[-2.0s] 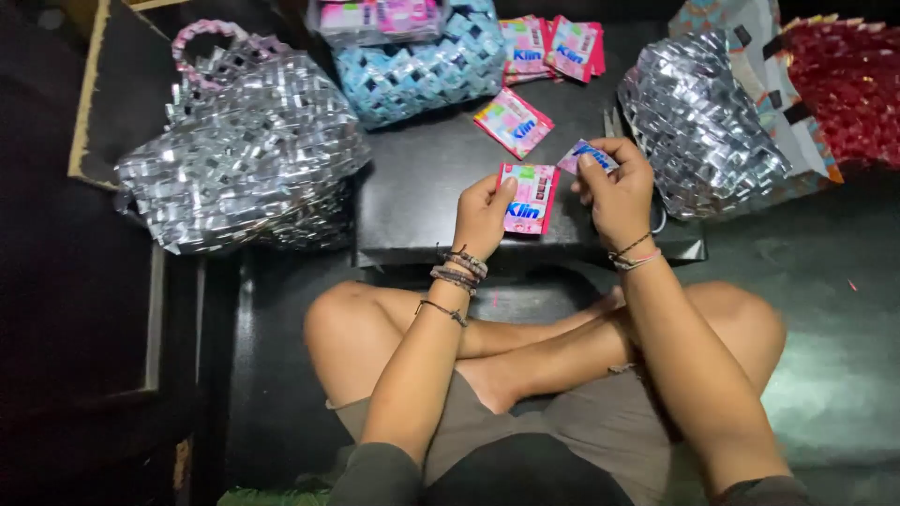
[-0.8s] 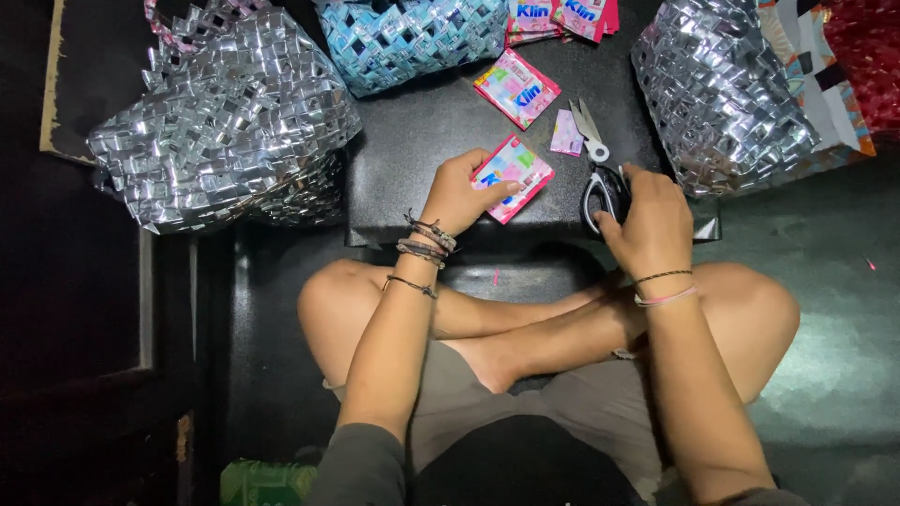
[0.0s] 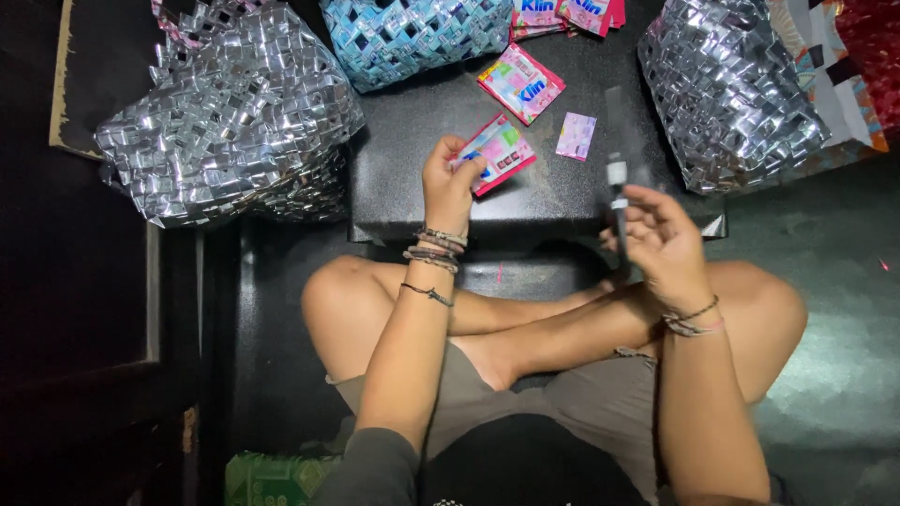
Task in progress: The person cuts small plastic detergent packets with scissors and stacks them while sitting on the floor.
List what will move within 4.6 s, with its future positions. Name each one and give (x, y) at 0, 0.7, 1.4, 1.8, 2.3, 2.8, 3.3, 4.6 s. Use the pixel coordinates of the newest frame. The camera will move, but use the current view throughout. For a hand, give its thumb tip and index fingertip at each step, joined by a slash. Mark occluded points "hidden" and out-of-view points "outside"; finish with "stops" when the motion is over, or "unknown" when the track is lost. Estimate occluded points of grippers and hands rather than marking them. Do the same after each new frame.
pink Klin detergent packet: (495, 153) (497, 171) (499, 173) (499, 175) (501, 180) (503, 181) (507, 183) (512, 192)
black and white scissors: (617, 190) (572, 222) (567, 221) stops
left hand: (486, 159)/(472, 152) (503, 176)/(492, 172) (510, 182)/(498, 179) (511, 183)/(500, 179) (511, 190)/(500, 183) (511, 191)/(502, 186) (512, 175)/(505, 173) (512, 177)/(508, 179)
right hand: (610, 241)/(631, 191) (565, 260)/(564, 221) (564, 259)/(566, 221) (562, 260)/(566, 224) stops

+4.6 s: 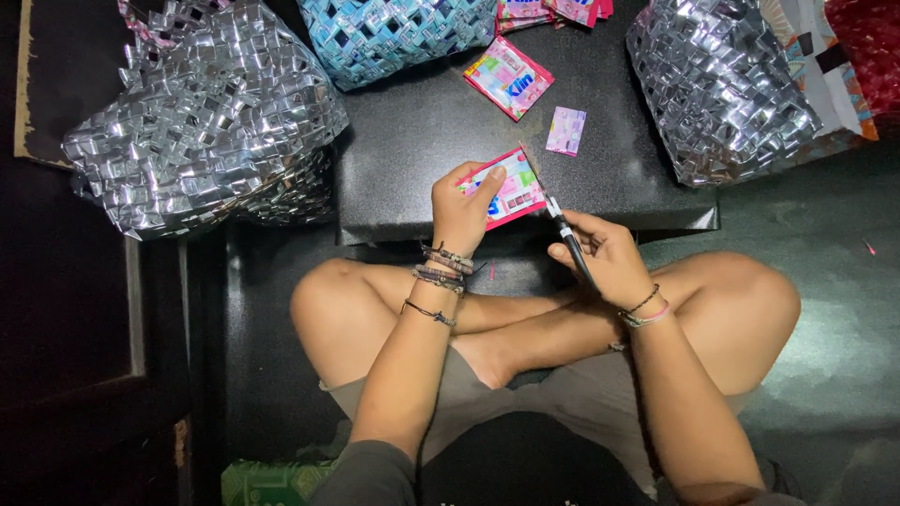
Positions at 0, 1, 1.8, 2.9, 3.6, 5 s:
pink Klin detergent packet: (502, 187) (496, 178) (495, 162) (503, 171) (495, 165) (489, 161)
black and white scissors: (557, 215) (629, 182) (598, 169) (604, 171) (594, 191) (561, 204)
left hand: (501, 172)/(498, 173) (487, 164)/(487, 162) (483, 165)/(479, 166) (498, 178)/(497, 179) (493, 170)/(491, 169) (486, 166)/(485, 169)
right hand: (551, 252)/(555, 217) (620, 228)/(650, 191) (576, 212)/(592, 182) (638, 212)/(646, 175) (585, 230)/(606, 186) (563, 243)/(572, 209)

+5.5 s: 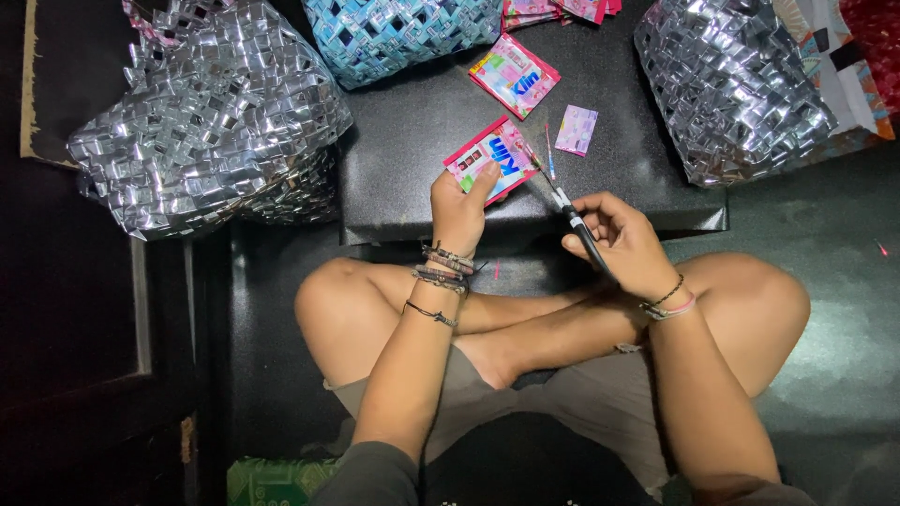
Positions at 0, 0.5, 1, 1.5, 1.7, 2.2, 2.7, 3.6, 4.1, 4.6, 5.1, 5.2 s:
pink Klin detergent packet: (492, 162) (493, 164) (498, 166) (500, 167) (502, 168) (503, 169) (505, 171) (494, 161) (500, 163) (524, 142) (509, 168) (508, 169)
small cut Klin packet piece: (575, 129) (575, 129) (575, 129) (575, 129) (575, 129) (575, 129) (575, 129) (575, 129) (569, 128) (605, 123) (576, 129) (570, 131)
black and white scissors: (564, 205) (564, 204) (564, 207) (564, 205) (564, 205) (563, 204) (564, 204) (589, 195) stops
left hand: (490, 166)/(490, 170) (493, 168)/(492, 172) (496, 169)/(497, 175) (498, 173)/(500, 179) (503, 174)/(502, 180) (504, 175)/(503, 179) (505, 177)/(505, 180) (490, 166)/(493, 167) (492, 184)/(491, 168) (516, 150)/(507, 154) (508, 164)/(500, 165) (508, 164)/(497, 168)
right hand: (564, 241)/(573, 210) (565, 240)/(574, 210) (561, 239)/(570, 208) (559, 238)/(569, 208) (560, 236)/(570, 207) (558, 236)/(569, 207) (559, 234)/(569, 204) (615, 234)/(616, 191) (577, 150)/(586, 123) (607, 139)/(611, 129) (632, 133)/(593, 133) (643, 118)/(592, 136)

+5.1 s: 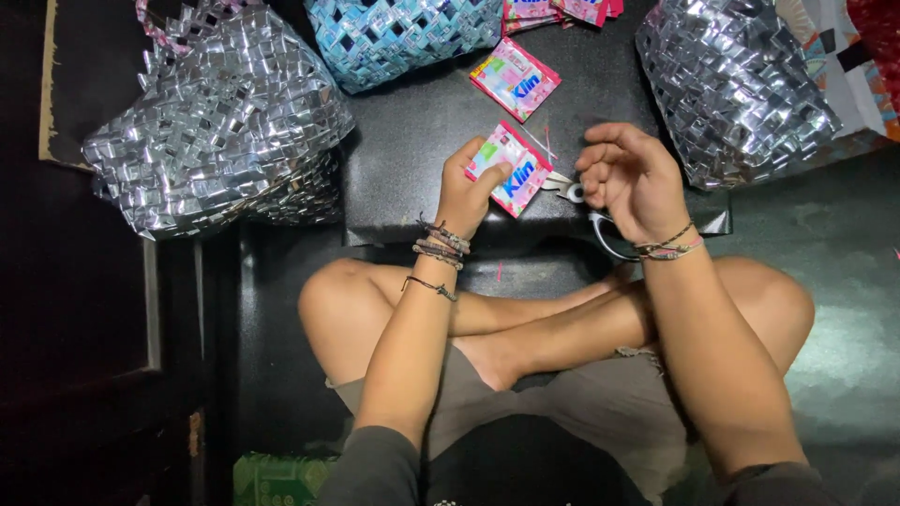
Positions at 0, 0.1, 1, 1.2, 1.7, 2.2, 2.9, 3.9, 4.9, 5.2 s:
pink Klin detergent packet: (509, 169) (508, 170) (511, 158) (512, 159) (518, 164) (545, 161) (559, 215) (575, 232) (571, 236) (575, 241)
small cut Klin packet piece: (575, 129) (569, 131) (578, 135) (604, 136) (598, 147) (582, 146) (568, 186) (586, 200) (581, 206) (581, 213)
left hand: (508, 165)/(500, 166) (507, 165)/(497, 168) (508, 150)/(508, 153) (509, 152)/(508, 155) (515, 157)/(517, 156) (539, 158)/(541, 146) (531, 195)/(556, 197) (571, 222)/(582, 204) (566, 227)/(575, 209) (565, 234)/(553, 161)
right hand: (632, 133)/(593, 133) (643, 117)/(592, 136) (591, 154)/(603, 151) (607, 145)/(608, 139) (589, 157)/(599, 152) (584, 169)/(618, 93) (604, 174)/(571, 151) (584, 231)/(596, 167) (606, 213)/(599, 168) (612, 214)/(600, 185)

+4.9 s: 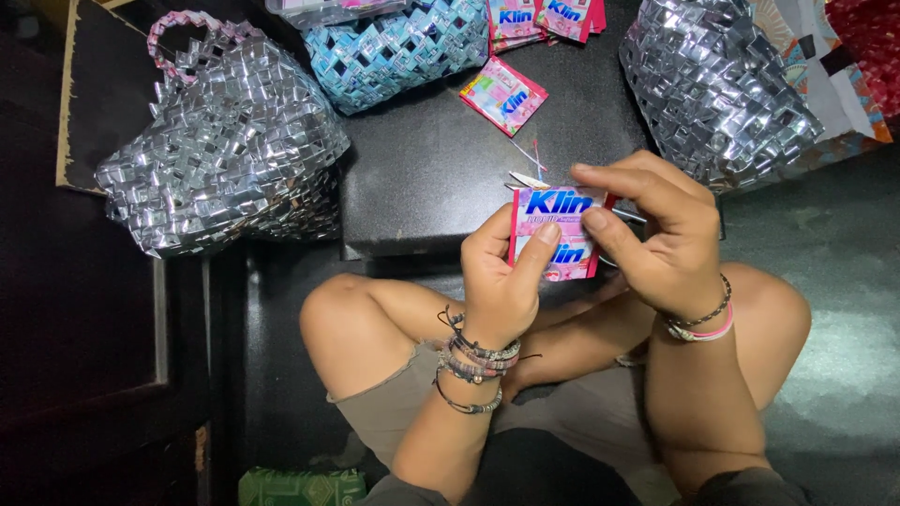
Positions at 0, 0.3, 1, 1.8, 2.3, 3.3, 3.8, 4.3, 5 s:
pink Klin detergent packet: (555, 240) (559, 246) (566, 252) (548, 216) (545, 218) (549, 230) (551, 233) (550, 236) (557, 241)
small cut Klin packet piece: (558, 211) (559, 218) (558, 221) (546, 189) (543, 193) (546, 206) (547, 209) (547, 210) (555, 215)
left hand: (550, 232)/(559, 214) (549, 239)/(532, 169) (539, 215)/(540, 189) (512, 201)/(530, 186) (510, 204)/(524, 189) (531, 201)/(532, 202) (527, 204)/(530, 203) (532, 205)/(526, 180) (532, 216)/(527, 188)
right hand: (588, 217)/(579, 175) (594, 218)/(582, 191) (586, 203)/(580, 191) (565, 178)/(585, 160) (558, 182)/(578, 167) (576, 194)/(591, 197) (577, 190)/(597, 197) (578, 191)/(598, 195) (592, 196)/(606, 181)

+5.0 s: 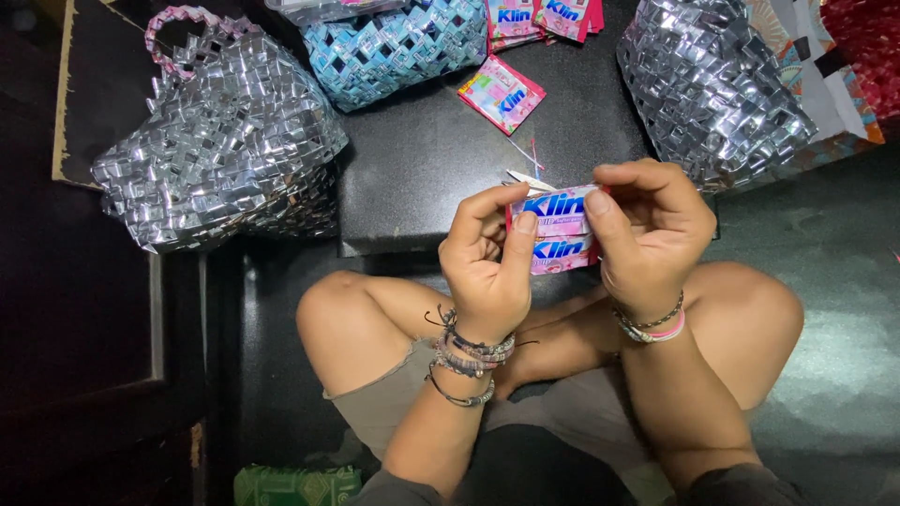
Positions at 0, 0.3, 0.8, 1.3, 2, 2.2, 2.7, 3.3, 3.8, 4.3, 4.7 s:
pink Klin detergent packet: (554, 239) (559, 237) (553, 237) (553, 247) (556, 247) (557, 248) (557, 254) (569, 224) (637, 248) outside outside
small cut Klin packet piece: (553, 212) (557, 212) (552, 213) (549, 219) (554, 222) (556, 223) (555, 227) (549, 204) (603, 230) outside outside
left hand: (529, 213)/(525, 185) (533, 212)/(521, 176) (527, 215)/(513, 171) (528, 216)/(526, 185) (532, 219)/(533, 192) (533, 220)/(535, 195) (548, 209)/(557, 198) (530, 192)/(547, 192) (615, 224)/(615, 243) outside outside
right hand: (590, 193)/(604, 179) (602, 193)/(625, 172) (598, 204)/(595, 185) (587, 205)/(580, 196) (592, 202)/(586, 197) (593, 205)/(585, 201) (580, 207)/(570, 202) (580, 215)/(588, 211) (630, 225)/(642, 233) outside outside

